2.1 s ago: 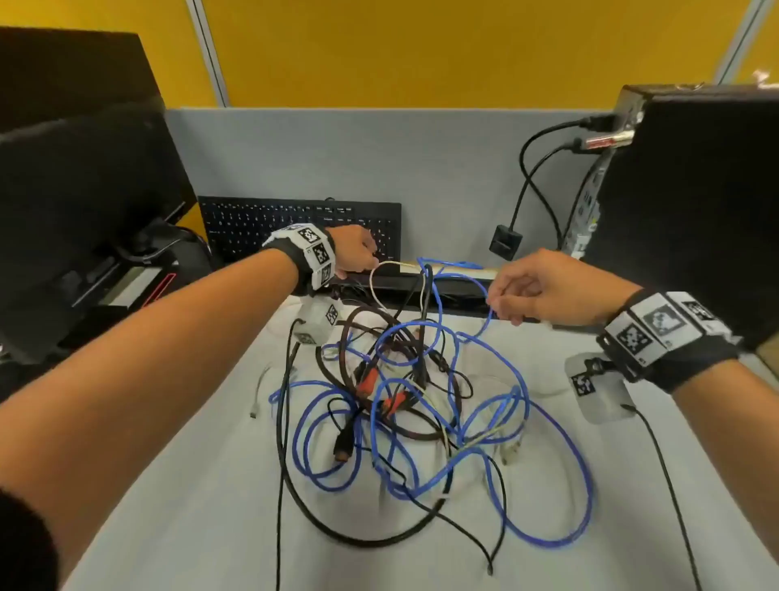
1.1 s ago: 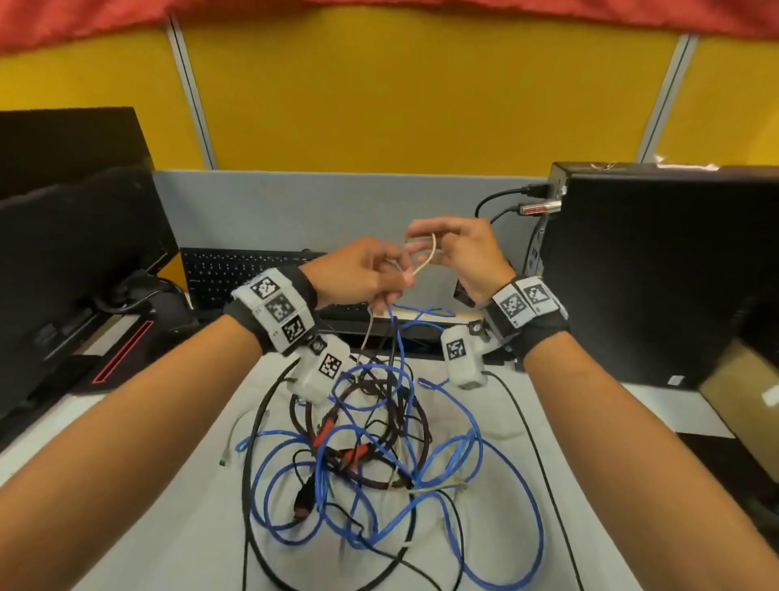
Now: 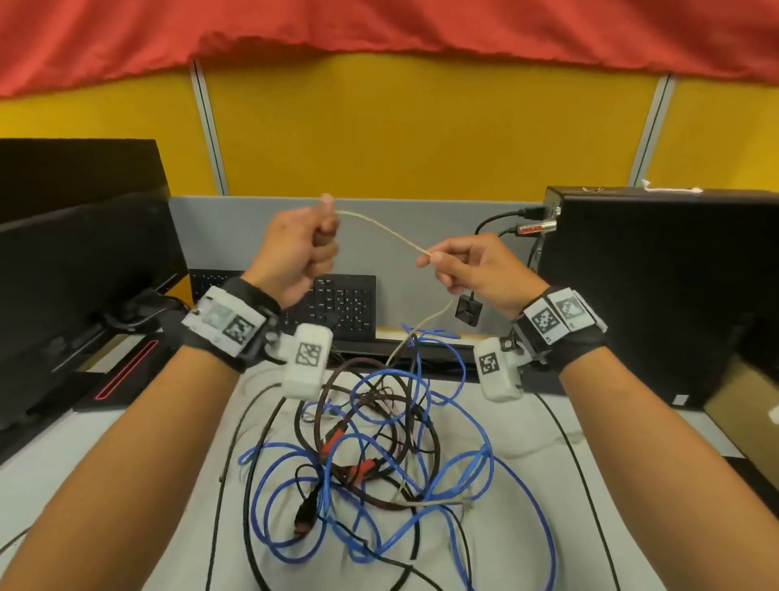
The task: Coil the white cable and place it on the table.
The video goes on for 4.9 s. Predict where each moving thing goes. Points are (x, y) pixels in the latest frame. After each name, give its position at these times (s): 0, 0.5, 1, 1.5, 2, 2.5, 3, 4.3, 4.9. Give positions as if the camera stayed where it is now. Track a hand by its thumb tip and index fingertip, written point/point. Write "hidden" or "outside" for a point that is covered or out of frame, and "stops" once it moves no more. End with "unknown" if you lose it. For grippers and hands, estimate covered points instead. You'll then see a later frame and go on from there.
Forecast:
white USB cable: (408, 241) (381, 254) (374, 289) (414, 285) (377, 276) (373, 202) (303, 249) (333, 271) (337, 287)
left hand: (328, 198)/(325, 230) (327, 211)/(335, 206) (304, 242)/(308, 247) (385, 290)/(395, 315) (309, 249)/(312, 272) (309, 258)/(317, 279) (201, 278)/(207, 291) (303, 262)/(311, 287) (322, 273)/(340, 293)
right hand: (434, 256)/(421, 263) (430, 292)/(406, 296) (405, 315)/(406, 323) (437, 277)/(437, 289) (428, 346)/(418, 353) (439, 175)/(434, 188) (398, 288)/(398, 300) (380, 242)/(381, 253) (343, 309)/(347, 313)

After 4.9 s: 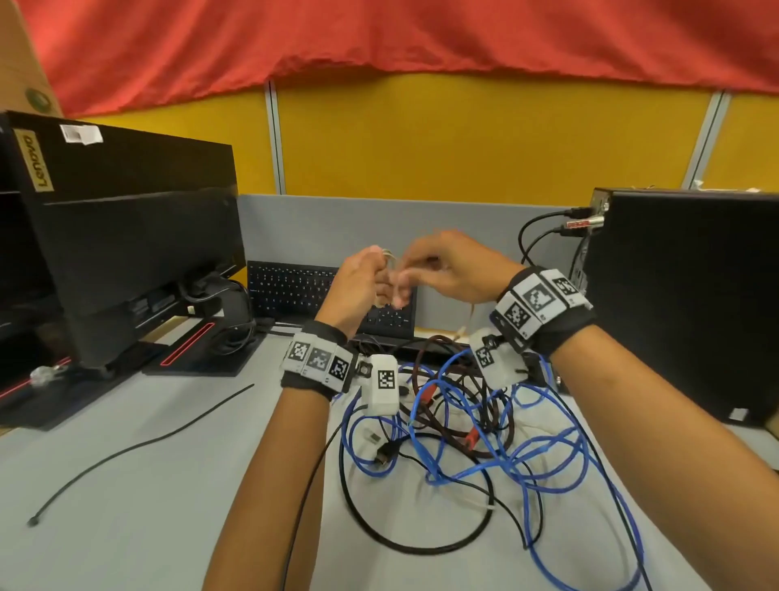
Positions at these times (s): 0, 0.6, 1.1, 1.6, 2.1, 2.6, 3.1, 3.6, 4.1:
white USB cable: (391, 262) (419, 274) (419, 273) (430, 277) (434, 263) (445, 282) (430, 291) (434, 294) (452, 290)
left hand: (377, 250)/(392, 270) (392, 242)/(391, 270) (392, 244)/(394, 272) (406, 250)/(412, 277) (411, 242)/(428, 263) (429, 248)/(430, 277) (424, 258)/(416, 282) (432, 262)/(442, 272) (464, 296)/(465, 279)
right hand: (396, 280)/(399, 286) (440, 235)/(442, 244) (438, 241)/(434, 252) (436, 254)/(430, 258) (408, 267)/(419, 276) (440, 308)/(438, 291) (453, 325)/(447, 319) (502, 264)/(491, 263) (514, 252)/(514, 248)

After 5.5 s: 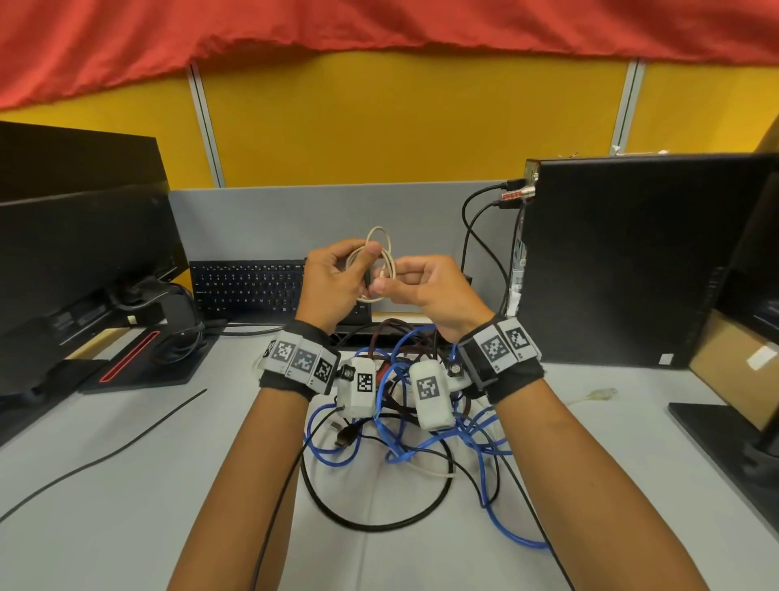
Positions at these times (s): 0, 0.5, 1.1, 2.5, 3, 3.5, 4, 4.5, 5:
white USB cable: (380, 262) (386, 271) (387, 288) (415, 255) (427, 262) (419, 256) (404, 241) (401, 239) (404, 249)
left hand: (374, 244)/(381, 250) (384, 253)/(393, 227) (375, 265)/(383, 260) (394, 263)/(403, 250) (398, 265)/(406, 263) (392, 251)/(404, 251) (372, 244)/(371, 224) (383, 251)/(392, 248) (378, 258)/(383, 225)
right hand: (376, 287)/(375, 276) (398, 274)/(389, 283) (401, 286)/(392, 269) (433, 224)/(436, 233) (455, 212)/(453, 226) (441, 221)/(439, 228) (432, 253)/(432, 255) (429, 252)/(431, 254) (429, 251)/(429, 213)

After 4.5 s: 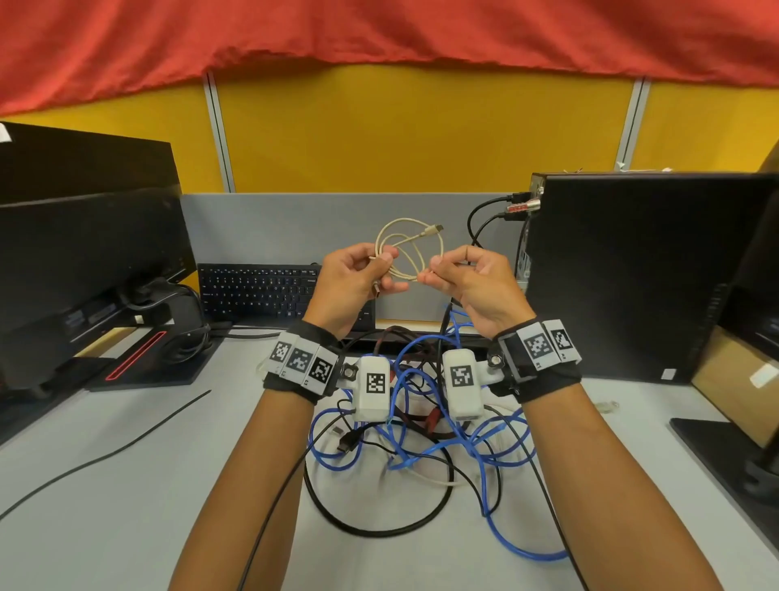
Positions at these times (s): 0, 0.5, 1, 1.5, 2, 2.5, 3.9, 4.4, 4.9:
white USB cable: (408, 247) (410, 258) (412, 265) (415, 282) (396, 280) (398, 283) (401, 280) (398, 269) (394, 247)
left hand: (390, 259)/(398, 256) (384, 266)/(390, 234) (386, 263)/(386, 259) (398, 261)/(402, 262) (388, 247)/(407, 249) (393, 266)/(388, 282) (395, 257)/(398, 260) (391, 255)/(389, 270) (362, 222)/(376, 245)
right hand: (435, 261)/(437, 263) (435, 260)/(435, 224) (418, 274)/(428, 265) (411, 285)/(422, 271) (410, 262)/(399, 268) (433, 238)/(431, 252) (393, 254)/(402, 276) (421, 208)/(421, 218) (392, 238)/(407, 253)

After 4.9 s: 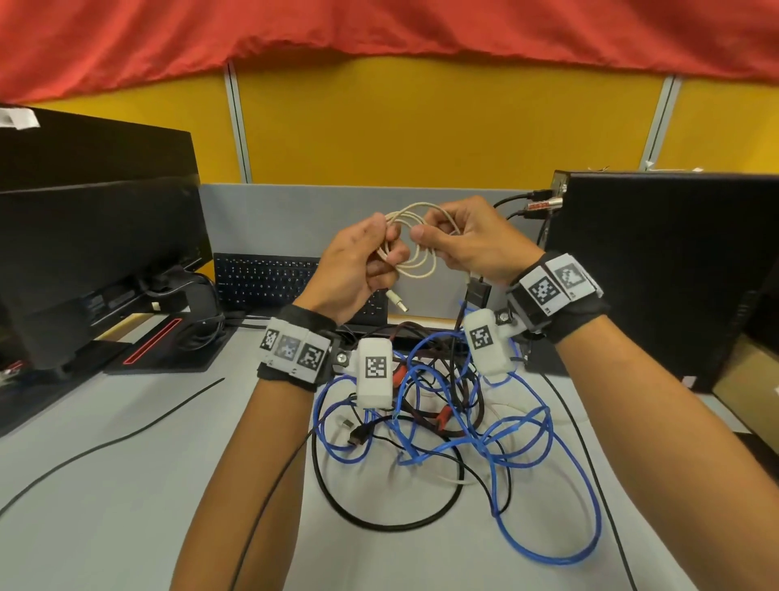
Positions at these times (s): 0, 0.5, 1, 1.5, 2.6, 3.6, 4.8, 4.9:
white USB cable: (413, 242) (409, 236) (407, 239) (410, 246) (401, 234) (389, 223) (411, 275) (414, 279)
left hand: (381, 216)/(395, 239) (376, 216)/(379, 241) (379, 224)/(390, 240) (383, 210)/(399, 239) (372, 214)/(382, 240) (352, 207)/(373, 229) (371, 247)/(379, 259) (375, 250)/(379, 264)
right hand: (411, 232)/(425, 249) (410, 203)/(419, 234) (406, 184)/(426, 227) (407, 195)/(404, 236) (406, 257)/(406, 253) (412, 239)/(412, 244) (423, 266)/(426, 282) (424, 269)/(430, 284)

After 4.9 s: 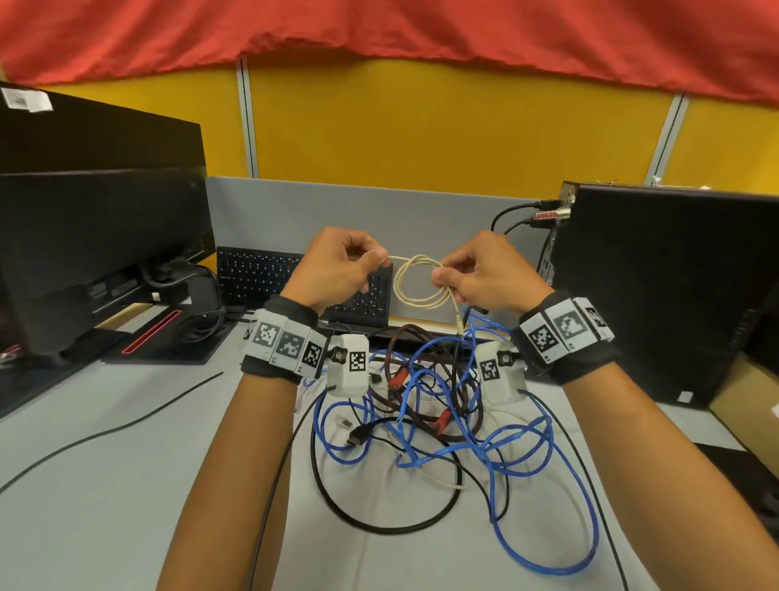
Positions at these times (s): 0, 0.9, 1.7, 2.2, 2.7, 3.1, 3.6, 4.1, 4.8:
white USB cable: (421, 281) (421, 250) (419, 248) (410, 252) (414, 244) (420, 244) (422, 235) (432, 233) (418, 240)
left hand: (383, 251)/(387, 265) (399, 227)/(403, 230) (400, 241)/(391, 242) (400, 244)/(382, 245) (406, 236)/(397, 205) (407, 246)/(414, 234) (403, 248)/(406, 245) (397, 255)/(394, 246) (396, 241)/(398, 249)
right hand: (431, 272)/(436, 287) (436, 244)/(439, 266) (431, 245)/(430, 259) (422, 252)/(416, 260) (428, 244)/(425, 257) (438, 240)/(431, 256) (440, 225)/(433, 246) (451, 214)/(447, 238) (425, 247)/(433, 245)

